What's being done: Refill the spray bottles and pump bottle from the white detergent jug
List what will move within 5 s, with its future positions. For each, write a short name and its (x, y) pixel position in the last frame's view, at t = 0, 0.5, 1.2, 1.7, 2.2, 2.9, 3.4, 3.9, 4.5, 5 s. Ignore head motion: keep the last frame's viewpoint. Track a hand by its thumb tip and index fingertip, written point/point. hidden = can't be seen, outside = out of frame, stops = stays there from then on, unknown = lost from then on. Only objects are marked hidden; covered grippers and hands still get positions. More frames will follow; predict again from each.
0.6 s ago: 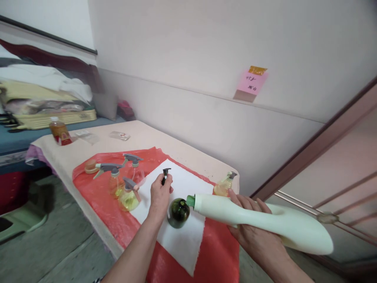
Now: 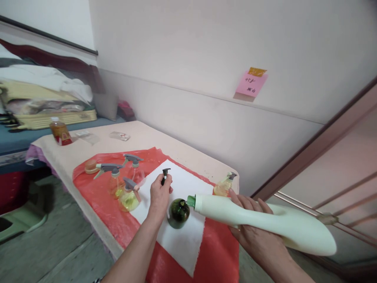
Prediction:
white detergent jug: (265, 222) (266, 222) (266, 223) (266, 223) (261, 224) (203, 181) stops
dark green pump bottle: (179, 213) (179, 213) (179, 213) (179, 213) (179, 213) (179, 213) (179, 213) (188, 211) (201, 208) (208, 214)
black pump head: (166, 175) (165, 174) (166, 175) (166, 174) (165, 174) (165, 174) (163, 170) (179, 176) (180, 177) (190, 182)
left hand: (171, 174)/(171, 182) (171, 174)/(171, 182) (171, 174)/(171, 182) (171, 174)/(171, 182) (171, 173)/(171, 181) (171, 173)/(171, 181) (170, 172)/(170, 172) (186, 179)/(183, 178) (186, 179)/(184, 177) (195, 184)/(193, 184)
right hand: (234, 214)/(231, 191) (234, 216)/(231, 191) (234, 215)/(230, 191) (236, 215)/(231, 192) (230, 218)/(232, 191) (201, 181)/(203, 177) (191, 217)/(199, 204) unknown

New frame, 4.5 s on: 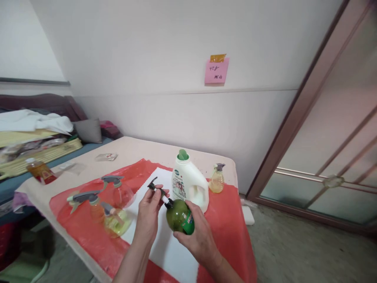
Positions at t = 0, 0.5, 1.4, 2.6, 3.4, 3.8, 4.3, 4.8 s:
dark green pump bottle: (180, 216) (183, 222) (178, 217) (177, 218) (181, 220) (181, 220) (182, 222) (220, 206)
black pump head: (156, 188) (167, 190) (153, 192) (153, 191) (160, 190) (160, 191) (164, 192) (220, 183)
left hand: (160, 189)/(161, 186) (170, 192)/(171, 191) (155, 190)/(157, 192) (156, 192)/(157, 192) (162, 192)/(162, 191) (163, 192)/(161, 190) (172, 197)/(161, 188) (192, 208)/(175, 188)
right hand: (179, 232)/(185, 202) (181, 229)/(187, 203) (193, 213)/(179, 210) (189, 218)/(180, 209) (196, 211)/(175, 224) (188, 226)/(182, 207) (181, 243)/(185, 205) (212, 217)/(221, 192)

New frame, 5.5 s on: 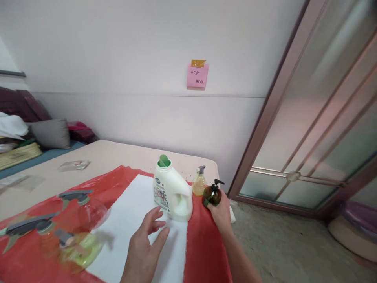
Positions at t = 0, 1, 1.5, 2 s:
dark green pump bottle: (212, 197) (204, 205) (210, 202) (210, 202)
round yellow-green spray bottle: (81, 252) (129, 237) (152, 230) (153, 253)
gray spray head with pink trigger: (66, 238) (96, 231) (113, 227) (126, 219)
left hand: (165, 223)/(158, 209) (83, 218)/(72, 218) (112, 228)/(120, 214) (138, 223)/(146, 211)
right hand: (209, 202)/(217, 188) (199, 204)/(210, 196) (167, 228)/(164, 223) (164, 225)/(142, 261)

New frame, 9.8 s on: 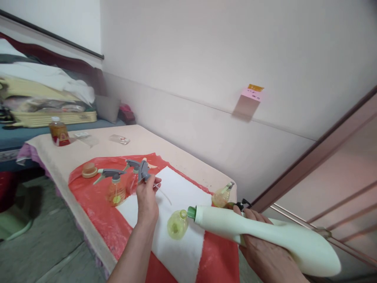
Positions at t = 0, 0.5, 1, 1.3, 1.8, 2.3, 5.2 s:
white detergent jug: (266, 235) (267, 236) (266, 234) (267, 234) (268, 235) (268, 236) (198, 192)
gray spray head with pink trigger: (143, 171) (144, 171) (144, 170) (144, 170) (143, 170) (143, 170) (167, 173)
left hand: (154, 174)/(154, 177) (155, 174)/(154, 177) (154, 174)/(154, 177) (154, 174)/(154, 177) (154, 174)/(154, 177) (154, 174)/(154, 178) (177, 178)/(176, 179)
right hand: (247, 229)/(234, 208) (249, 228)/(233, 207) (249, 228)/(233, 206) (249, 229)/(234, 207) (249, 228)/(235, 207) (249, 228)/(235, 207) (196, 199)/(197, 197)

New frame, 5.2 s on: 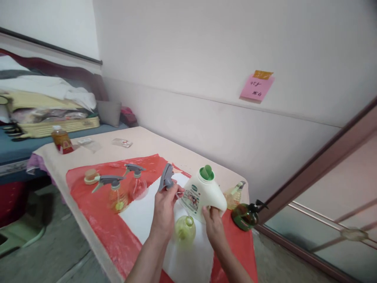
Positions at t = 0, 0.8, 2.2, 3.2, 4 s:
round yellow-green spray bottle: (185, 230) hidden (215, 228) (225, 246) (218, 236)
gray spray head with pink trigger: (167, 178) (187, 198) (190, 187) (194, 189) (185, 190)
left hand: (177, 183)/(177, 184) (196, 207)/(193, 206) (195, 198)/(194, 197) (200, 201)/(198, 198) (194, 199)/(191, 198)

